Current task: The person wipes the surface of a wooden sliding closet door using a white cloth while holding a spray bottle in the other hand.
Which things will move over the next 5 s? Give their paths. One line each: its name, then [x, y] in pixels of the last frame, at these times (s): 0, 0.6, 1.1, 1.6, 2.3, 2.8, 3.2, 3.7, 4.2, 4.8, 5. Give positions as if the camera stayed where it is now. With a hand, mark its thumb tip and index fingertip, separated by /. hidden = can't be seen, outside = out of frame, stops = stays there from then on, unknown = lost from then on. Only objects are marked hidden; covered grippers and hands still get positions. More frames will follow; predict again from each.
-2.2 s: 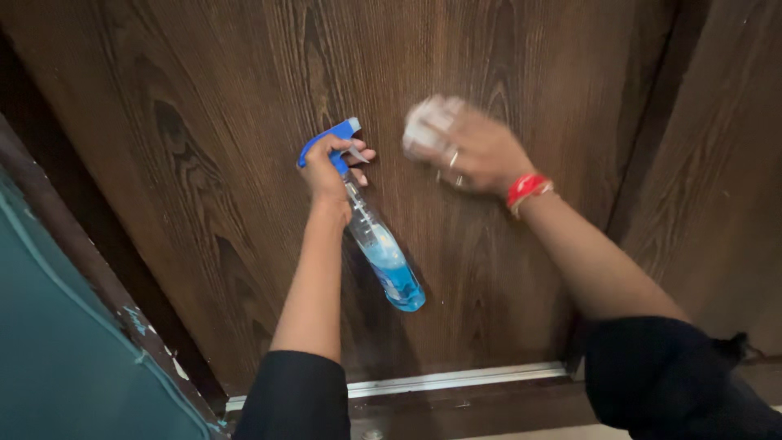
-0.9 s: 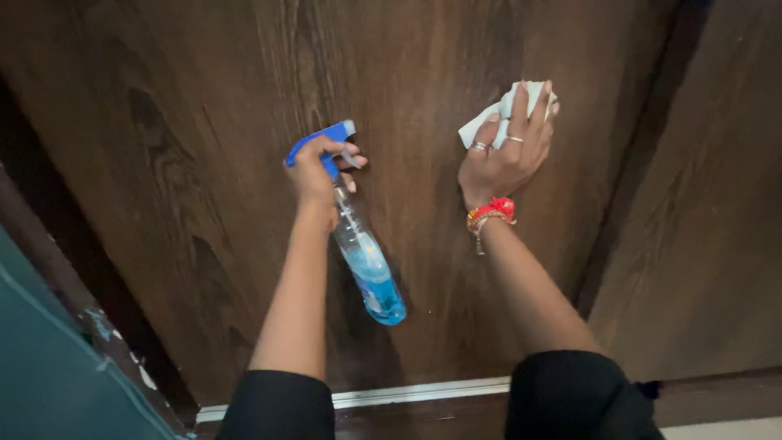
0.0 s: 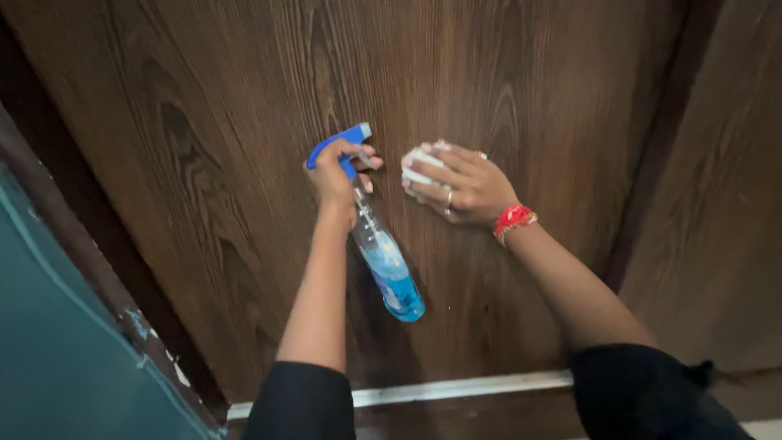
spray bottle with blue trigger head: [374, 235] [373, 235] [374, 236] [373, 235] [374, 239] [373, 241] [375, 239] [373, 238] [374, 240] [350, 294] [336, 308]
white cloth: [423, 167] [429, 168] [449, 163] [550, 158] [485, 94] [498, 113] [507, 122] [429, 144] [451, 148] [559, 166] [517, 170]
left hand: [348, 143]/[361, 142] [349, 145]/[361, 143] [350, 144]/[363, 143] [348, 145]/[364, 142] [351, 146]/[365, 140] [352, 147]/[365, 149] [354, 146]/[369, 147] [353, 147]/[367, 148] [352, 147]/[366, 148] [333, 208]/[351, 205] [311, 231]/[329, 217]
right hand: [422, 189]/[412, 178] [432, 201]/[413, 182] [434, 202]/[430, 179] [536, 152]/[562, 131] [467, 92]/[477, 68] [470, 121]/[488, 92] [496, 122]/[517, 99] [424, 168]/[423, 151] [439, 172]/[434, 149] [554, 172]/[564, 150] [493, 181]/[497, 167]

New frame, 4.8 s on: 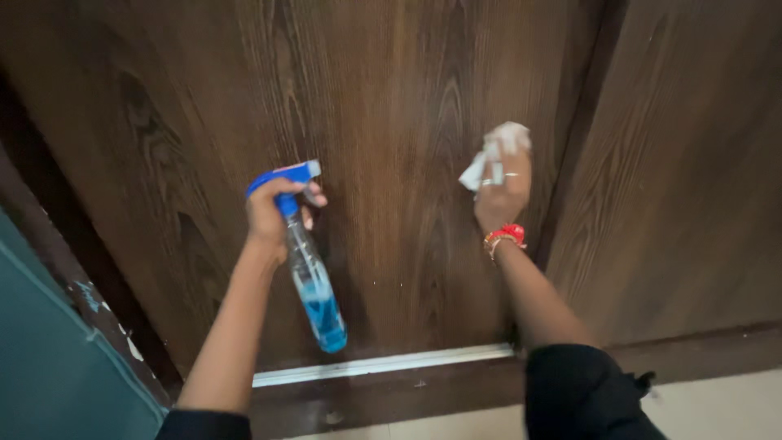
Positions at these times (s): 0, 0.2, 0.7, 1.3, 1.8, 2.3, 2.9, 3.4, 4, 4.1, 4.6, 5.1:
spray bottle with blue trigger head: [305, 264] [291, 276] [250, 276] [266, 266] [219, 274] [256, 266] [272, 264] [324, 258] [363, 190] [373, 187] [379, 192] [376, 195]
white cloth: [496, 154] [461, 157] [330, 106] [274, 90] [213, 179] [231, 44] [340, 60] [400, 149] [442, 101] [442, 100] [446, 107] [446, 109]
left hand: [291, 183]/[309, 182] [269, 203]/[287, 192] [212, 212]/[229, 195] [219, 203]/[235, 190] [170, 208]/[187, 199] [206, 194]/[228, 176] [220, 193]/[244, 175] [294, 188]/[315, 176] [364, 92]/[369, 94] [371, 89]/[373, 93] [390, 93]/[386, 99] [396, 98]/[387, 106]
right hand: [492, 159]/[500, 140] [440, 166]/[444, 153] [324, 127]/[310, 103] [275, 126]/[255, 108] [219, 215]/[202, 201] [229, 90]/[206, 60] [360, 97]/[334, 81] [400, 181]/[394, 173] [425, 116]/[420, 106] [427, 115]/[422, 107] [430, 122]/[426, 110] [430, 123]/[426, 109]

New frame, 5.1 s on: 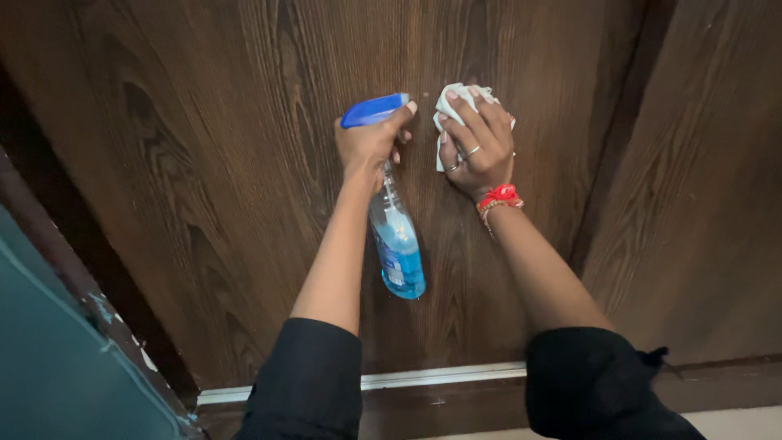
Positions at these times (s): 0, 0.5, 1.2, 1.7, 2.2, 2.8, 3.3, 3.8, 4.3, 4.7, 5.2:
white cloth: [467, 117] [469, 114] [439, 149] [431, 125] [460, 84] [453, 137] [457, 144] [508, 376] [403, 346] [497, 80] [444, 125]
left hand: [412, 107]/[403, 115] [413, 105]/[406, 116] [373, 90]/[396, 103] stops
right hand: [450, 133]/[445, 118] [462, 115]/[460, 97] [426, 166]/[419, 152] [425, 136]/[417, 116] [451, 81]/[451, 60] [453, 145]/[444, 125] [460, 154]/[449, 131] [423, 174]/[405, 164] [432, 157]/[435, 140] [492, 69]/[527, 49] [423, 146]/[422, 125]

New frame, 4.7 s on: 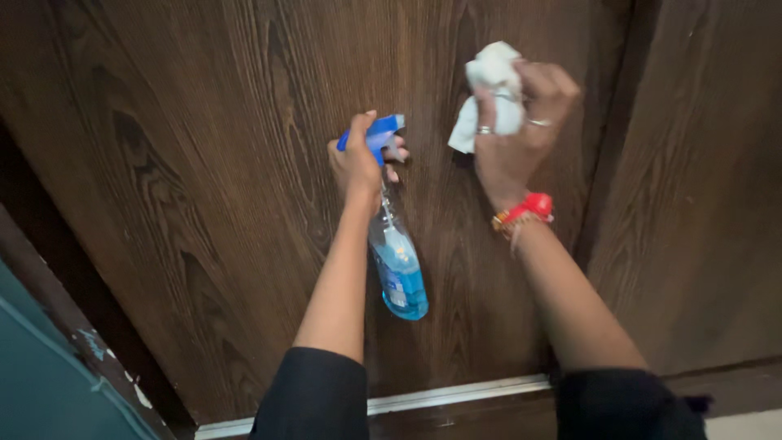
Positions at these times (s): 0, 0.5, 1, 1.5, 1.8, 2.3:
white cloth: [489, 95] [437, 141] [463, 146] [441, 152] [444, 156] [456, 131]
right hand: [484, 85]/[517, 65] [417, 163]/[416, 142] [442, 155]/[445, 122] [433, 162]/[434, 138] [439, 160]/[450, 143] [459, 126]/[477, 107]

